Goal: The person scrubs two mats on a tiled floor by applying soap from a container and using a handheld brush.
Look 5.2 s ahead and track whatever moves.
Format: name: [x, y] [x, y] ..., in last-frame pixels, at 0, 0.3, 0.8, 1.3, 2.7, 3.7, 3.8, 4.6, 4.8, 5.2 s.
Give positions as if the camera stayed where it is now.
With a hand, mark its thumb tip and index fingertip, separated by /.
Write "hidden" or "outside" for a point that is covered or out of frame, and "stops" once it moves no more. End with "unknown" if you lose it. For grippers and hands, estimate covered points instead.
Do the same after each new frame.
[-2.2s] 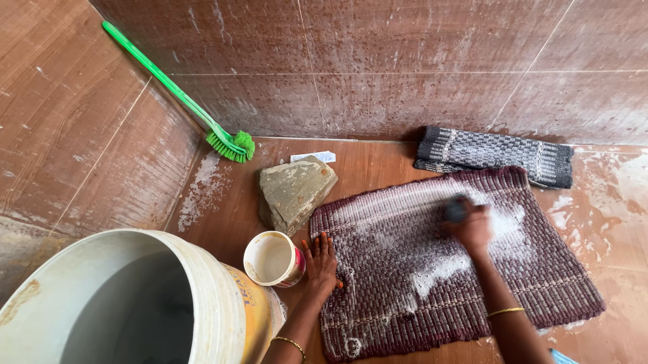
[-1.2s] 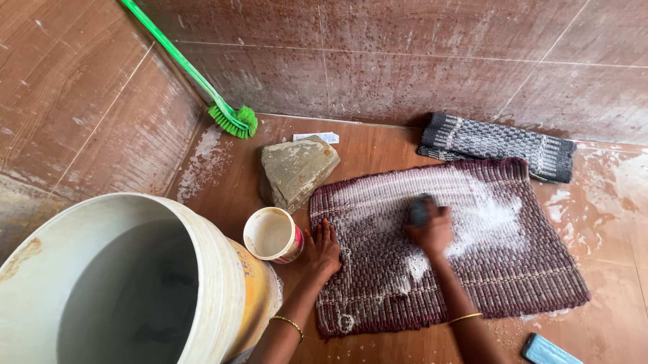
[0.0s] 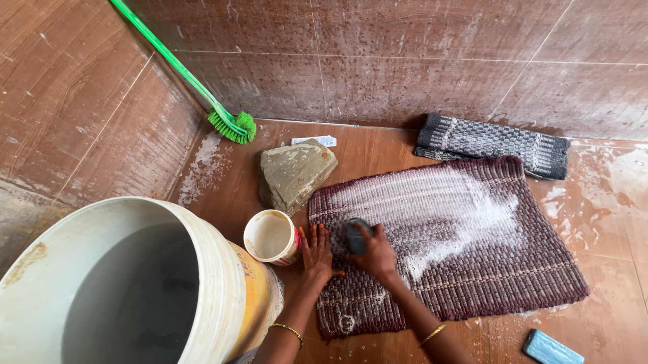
dark handheld scrub brush: [355, 236] [454, 219] [466, 202] [440, 196] [427, 215] [479, 217] [472, 216] [501, 227] [486, 225] [389, 242]
maroon woven mat: [439, 246] [438, 244] [442, 233] [441, 227] stops
left hand: [343, 276]/[326, 231] [343, 275]/[325, 227] [345, 260]/[328, 211] [345, 262]/[329, 216] [341, 281]/[326, 224] [342, 282]/[327, 224] [343, 281]/[327, 223] [340, 277]/[325, 217] [340, 275]/[327, 219] [337, 270]/[343, 225]
right hand: [356, 258]/[357, 225] [441, 238]/[455, 208] [451, 220]/[468, 191] [426, 211]/[445, 186] [423, 234]/[432, 203] [455, 232]/[479, 209] [449, 230]/[478, 209] [488, 242]/[512, 218] [469, 233]/[501, 220] [385, 268]/[387, 229]

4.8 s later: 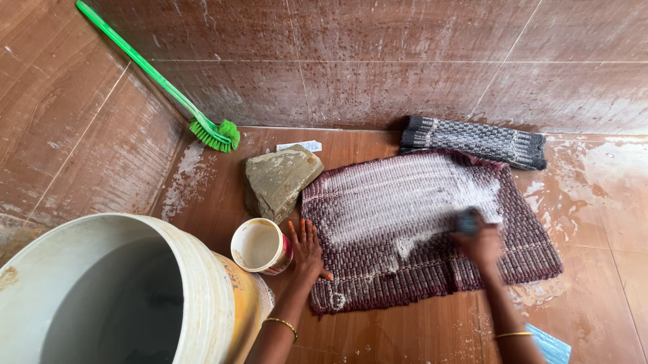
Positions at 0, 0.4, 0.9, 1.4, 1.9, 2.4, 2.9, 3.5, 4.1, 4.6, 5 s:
dark handheld scrub brush: [467, 222] [374, 244] [462, 223] [451, 205] [351, 241] [401, 231] [418, 228] [359, 252] [442, 234] [413, 247] [406, 247]
left hand: [329, 281]/[313, 225] [325, 276]/[329, 230] [331, 275]/[330, 226] [333, 263]/[328, 220] [325, 258]/[325, 222] [334, 274]/[322, 231] [333, 287]/[321, 231] [327, 280]/[320, 225] [318, 271]/[326, 223] [318, 273]/[339, 229] [312, 267]/[332, 227]
right hand: [452, 231]/[480, 216] [372, 271]/[371, 232] [449, 244]/[464, 211] [436, 223]/[453, 194] [352, 265]/[351, 229] [390, 248]/[425, 223] [415, 245]/[419, 215] [364, 270]/[367, 236] [433, 248]/[455, 223] [408, 268]/[417, 234] [403, 265]/[415, 234]

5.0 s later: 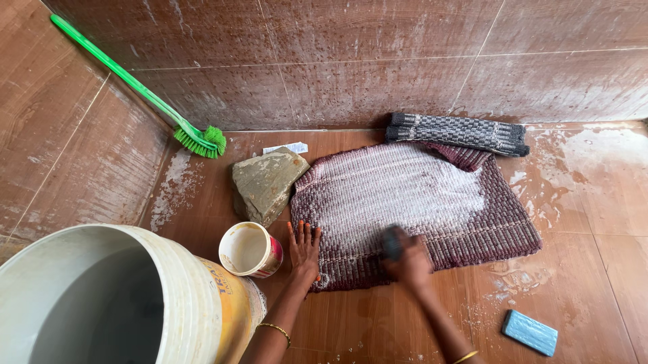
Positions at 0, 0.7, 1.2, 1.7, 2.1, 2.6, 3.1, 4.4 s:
dark handheld scrub brush: [392, 243] [462, 229] [354, 243] [404, 205] [320, 221] [348, 196] [331, 199] [346, 195]
maroon woven mat: [409, 214] [409, 213] [409, 215] [407, 213] [405, 213] [405, 218] [406, 214] [417, 232]
left hand: [301, 268]/[319, 227] [316, 280]/[314, 230] [311, 277]/[314, 233] [317, 290]/[318, 246] [332, 306]/[323, 260] [321, 276]/[305, 242] [329, 285]/[307, 243] [319, 277]/[321, 259]
right hand: [390, 261]/[400, 229] [448, 242]/[472, 216] [354, 265]/[352, 230] [393, 222]/[409, 194] [326, 241]/[318, 210] [349, 212]/[359, 185] [331, 210]/[335, 188] [342, 214]/[343, 188]

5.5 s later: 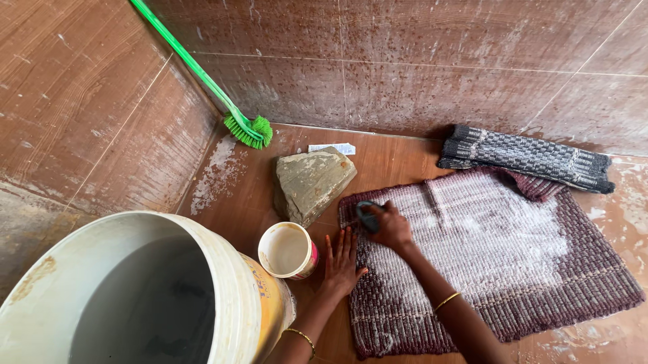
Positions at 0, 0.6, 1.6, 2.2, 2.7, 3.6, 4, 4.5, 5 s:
dark handheld scrub brush: [368, 215] [341, 219] [421, 193] [424, 201] [386, 227] [403, 207] [347, 224] [376, 202] [376, 201]
left hand: [369, 270]/[354, 235] [367, 271]/[355, 239] [367, 269]/[354, 234] [368, 262]/[355, 225] [367, 260]/[359, 228] [365, 303]/[348, 253] stops
right hand: [366, 233]/[366, 207] [351, 240]/[339, 207] [409, 215]/[420, 185] [416, 222]/[420, 190] [386, 246]/[384, 217] [398, 229]/[402, 198] [353, 246]/[347, 213] [373, 225]/[375, 192] [371, 225]/[374, 193]

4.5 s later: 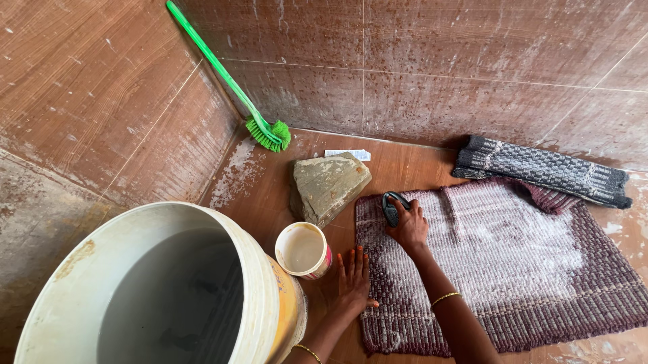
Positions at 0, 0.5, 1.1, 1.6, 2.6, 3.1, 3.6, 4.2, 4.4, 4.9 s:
dark handheld scrub brush: [393, 208] [392, 208] [393, 208] [391, 209] [361, 230] [396, 200] [406, 215] [437, 207] [378, 244] [428, 226]
left hand: [377, 305]/[364, 254] [378, 305]/[365, 254] [378, 306]/[365, 255] [378, 305]/[365, 254] [378, 307]/[367, 253] [378, 309]/[367, 254] [380, 302]/[366, 248] [380, 315]/[366, 261] [378, 318]/[367, 267] [375, 304]/[368, 249]
right hand: [389, 231]/[392, 199] [387, 231]/[390, 199] [386, 230]/[391, 199] [385, 234]/[387, 202] [365, 251]/[361, 222] [394, 223]/[397, 193] [405, 233]/[403, 207] [426, 233]/[435, 203] [386, 259]/[384, 231] [422, 247]/[428, 215]

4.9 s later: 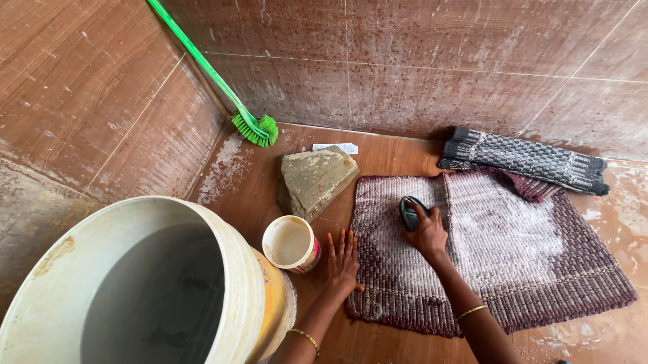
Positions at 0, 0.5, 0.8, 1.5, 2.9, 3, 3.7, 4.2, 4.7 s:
dark handheld scrub brush: [410, 212] [374, 223] [369, 225] [415, 208] [423, 221] [423, 221] [423, 221] [415, 210] [410, 211]
small pink and white plastic tub: [291, 244] [291, 244] [291, 244] [291, 244] [384, 259] [411, 269] [367, 229] [306, 229] [297, 241]
left hand: [362, 291]/[354, 238] [363, 306]/[354, 252] [362, 306]/[353, 253] [356, 262]/[347, 239] [377, 228]/[380, 216] [400, 225]/[404, 217] [362, 201]/[358, 194] [323, 245]/[320, 232] [359, 246]/[351, 226]
right hand: [406, 234]/[412, 203] [375, 244]/[376, 211] [372, 244]/[369, 213] [401, 218]/[414, 188] [386, 237]/[383, 226] [395, 246]/[387, 238] [374, 202]/[367, 205] [404, 214]/[416, 197] [398, 229]/[413, 198]

